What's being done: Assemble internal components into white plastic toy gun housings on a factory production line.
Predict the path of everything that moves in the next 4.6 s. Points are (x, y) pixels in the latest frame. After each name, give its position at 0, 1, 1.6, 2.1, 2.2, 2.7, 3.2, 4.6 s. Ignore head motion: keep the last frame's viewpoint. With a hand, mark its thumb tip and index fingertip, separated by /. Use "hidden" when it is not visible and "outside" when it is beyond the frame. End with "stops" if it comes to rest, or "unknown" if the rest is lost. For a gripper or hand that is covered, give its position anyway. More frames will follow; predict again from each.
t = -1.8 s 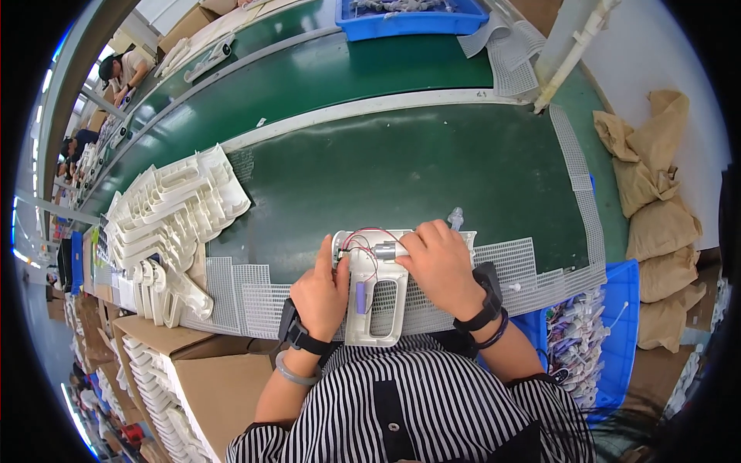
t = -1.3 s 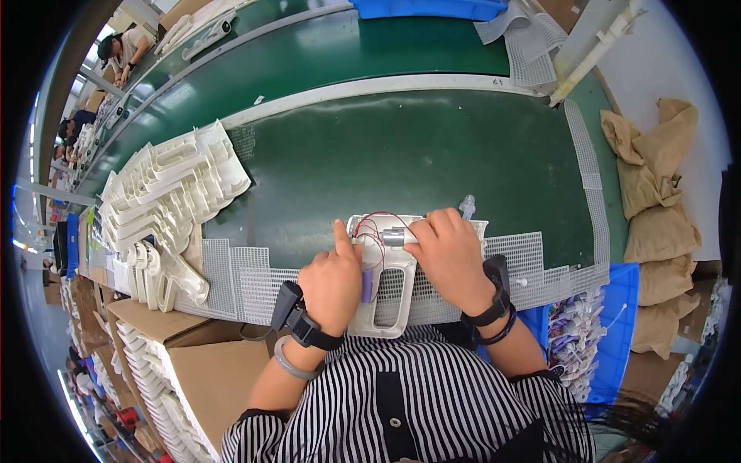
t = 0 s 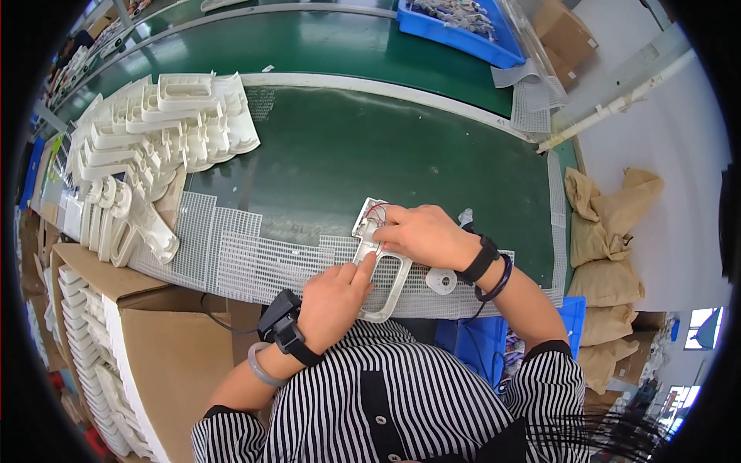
wired motor assembly with purple battery and tube: (376, 223) (383, 224) (380, 225) (379, 224) (379, 223) (377, 223) (374, 219) (402, 227)
left hand: (365, 287)/(372, 254) (360, 296)/(373, 263) (356, 300)/(368, 273) (354, 303)/(364, 282) (358, 304)/(365, 284) (365, 283)/(371, 267) (354, 271)/(371, 258) (357, 227)/(366, 194)
right hand: (385, 250)/(377, 238) (385, 244)/(384, 243) (385, 245)/(383, 243) (384, 247)/(378, 242) (385, 248)/(381, 244) (381, 246)/(380, 244) (382, 244)/(380, 242) (423, 225)/(421, 207)

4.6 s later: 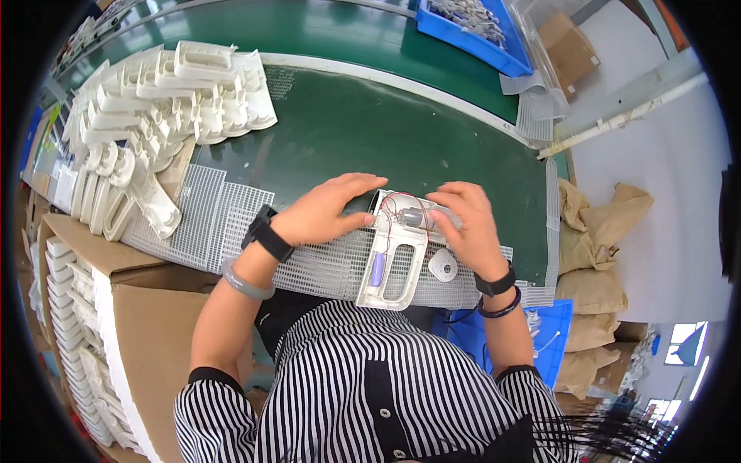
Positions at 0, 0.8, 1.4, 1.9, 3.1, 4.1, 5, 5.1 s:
white toy gun housing half: (405, 237) (407, 237) (397, 242) (397, 251) (415, 241) stops
wired motor assembly with purple battery and tube: (410, 218) (426, 219) (420, 222) (412, 222) (409, 221) (391, 218) (410, 218) (421, 219)
left hand: (375, 211)/(384, 181) (379, 294)/(383, 258) (377, 296)/(387, 271) (378, 300)/(392, 272) (362, 309)/(374, 284) (389, 229)/(408, 194) (459, 204)/(454, 195) (467, 208)/(468, 197)
right hand: (435, 215)/(434, 198) (408, 231)/(402, 189) (397, 235)/(385, 199) (392, 234)/(375, 200) (440, 280)/(466, 256) (434, 280)/(448, 267) (497, 236)/(496, 231) (505, 211)/(504, 200)

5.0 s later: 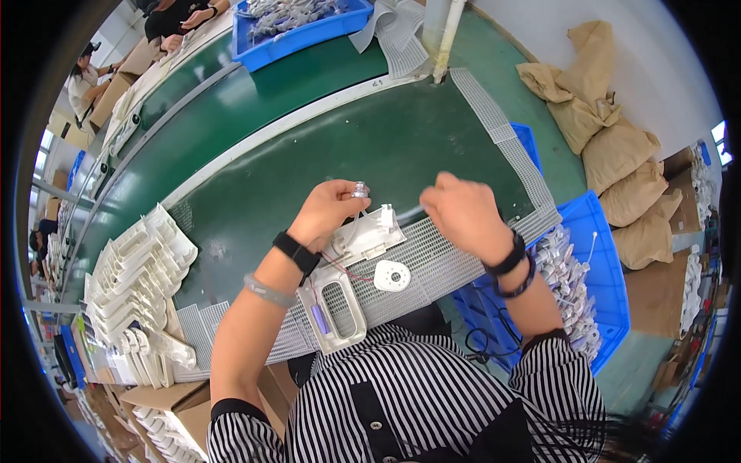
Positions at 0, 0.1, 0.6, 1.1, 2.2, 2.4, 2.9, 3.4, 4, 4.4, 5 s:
white toy gun housing half: (343, 264) (343, 264) (343, 264) (343, 264) (343, 264) (343, 264) (343, 264) (323, 252) stops
wired motor assembly with purple battery and tube: (339, 245) (345, 242) (363, 241) (387, 241) (397, 227) (397, 227) (395, 231) (324, 255) stops
left hand: (368, 204)/(366, 194) (368, 208)/(368, 194) (375, 229)/(376, 210) (377, 224)/(382, 216) (386, 232)/(389, 215) (391, 229)/(390, 218) (379, 234)/(386, 212) (383, 234)/(385, 223) (384, 234)/(381, 230) (387, 230)/(386, 221) (388, 232)/(386, 230)
right hand: (430, 206)/(427, 200) (418, 175)/(410, 165) (388, 293)/(397, 264) (401, 276)/(405, 239) (408, 241)/(410, 195) (409, 234)/(409, 195) (410, 241)/(402, 194) (414, 236)/(400, 199) (412, 237)/(396, 202) (414, 236)/(397, 199) (414, 241)/(399, 206)

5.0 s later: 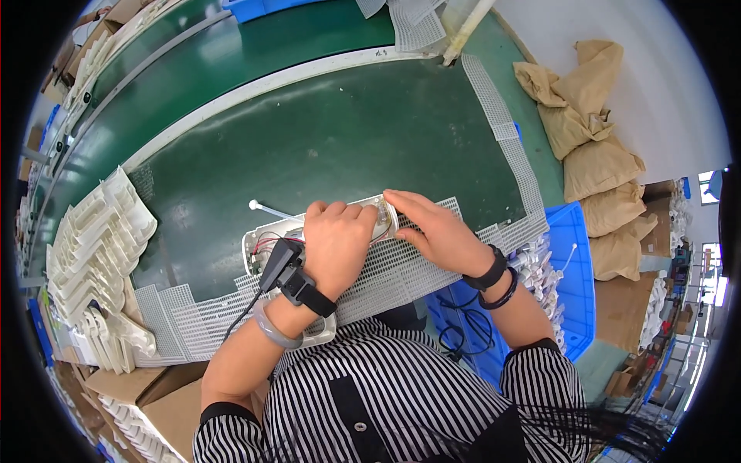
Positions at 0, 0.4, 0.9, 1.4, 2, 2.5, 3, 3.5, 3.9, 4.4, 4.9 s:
white toy gun housing half: (294, 231) (317, 238) (320, 255) (324, 253) (318, 254) (313, 258) (313, 258) (313, 256) (315, 257) (312, 256) (304, 261)
wired motor assembly with purple battery and tube: (293, 237) (278, 241) (320, 235) (322, 233) (311, 236) (301, 242) (301, 240) (299, 239) (313, 236) (318, 234) (293, 245)
left hand: (371, 220)/(368, 218) (350, 235)/(356, 216) (312, 275)/(314, 235) (312, 273)/(313, 235) (307, 273)/(297, 239) (302, 280)/(292, 257) (302, 283)/(294, 259) (305, 282)/(301, 257) (304, 261)/(304, 238) (315, 225)/(335, 211) (325, 225)/(339, 218)
right hand: (398, 233)/(387, 193) (402, 236)/(390, 193) (395, 242)/(383, 195) (397, 234)/(382, 193) (397, 245)/(384, 208) (377, 234)/(379, 227) (381, 239)/(371, 230) (372, 251)/(370, 233) (369, 253)/(368, 235) stops

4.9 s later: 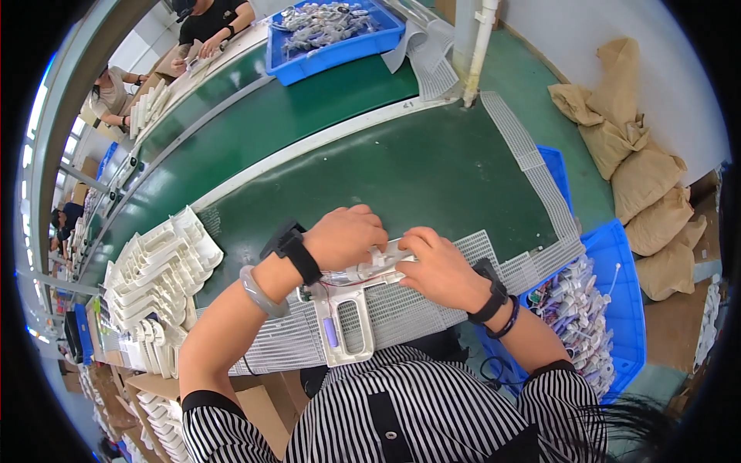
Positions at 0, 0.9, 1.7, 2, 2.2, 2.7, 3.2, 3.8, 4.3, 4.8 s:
white toy gun housing half: (350, 289) (359, 275) (367, 284) (368, 285) (375, 283) (381, 283) (361, 284) (367, 279) (352, 255) (307, 143)
wired motor assembly with purple battery and tube: (340, 275) (326, 274) (365, 268) (369, 269) (374, 269) (380, 268) (350, 271) (360, 261) (361, 244) (315, 135)
left hand: (368, 259)/(380, 252) (397, 278)/(391, 257) (358, 284)/(365, 261) (363, 284)/(365, 255) (371, 291)/(367, 255) (378, 295)/(369, 255) (314, 310)/(301, 282) (343, 351)/(336, 341) (296, 315)/(296, 309) (239, 333)/(249, 327)
right hand: (402, 286)/(404, 270) (403, 284)/(401, 260) (406, 278)/(393, 267) (409, 279)/(394, 270) (412, 281)/(395, 271) (420, 280)/(399, 273) (437, 268)/(411, 249) (366, 233)/(367, 230) (361, 227)/(370, 229) (307, 129)/(312, 138)

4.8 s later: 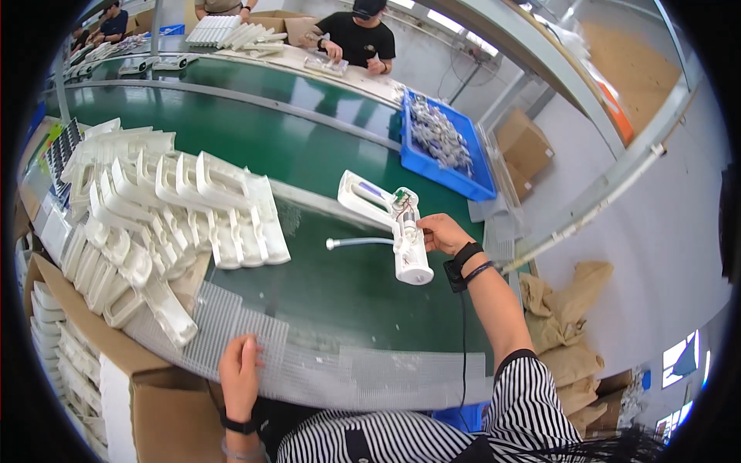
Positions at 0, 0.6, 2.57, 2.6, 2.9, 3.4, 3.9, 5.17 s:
white toy gun housing half: (397, 226) (375, 120) hidden hidden hidden hidden hidden hidden
wired motor assembly with purple battery and tube: (409, 226) (377, 125) hidden hidden hidden hidden hidden hidden
wired motor assembly with purple battery and tube: hidden hidden hidden hidden hidden (473, 457) (512, 452) (502, 305)
left hand: (251, 344)/(259, 342) (238, 293)/(248, 302) (371, 385)/(390, 353) (365, 381)/(382, 350) (350, 369)/(369, 344) (350, 363)/(364, 335) (336, 363)/(349, 334) (525, 287)/(516, 277)
right hand: (415, 221)/(410, 228) (385, 128)/(383, 128) (457, 357)/(466, 348) (477, 370)/(485, 357) outside (472, 453)/(479, 460) (534, 448)/(529, 444) (530, 274)/(509, 274)

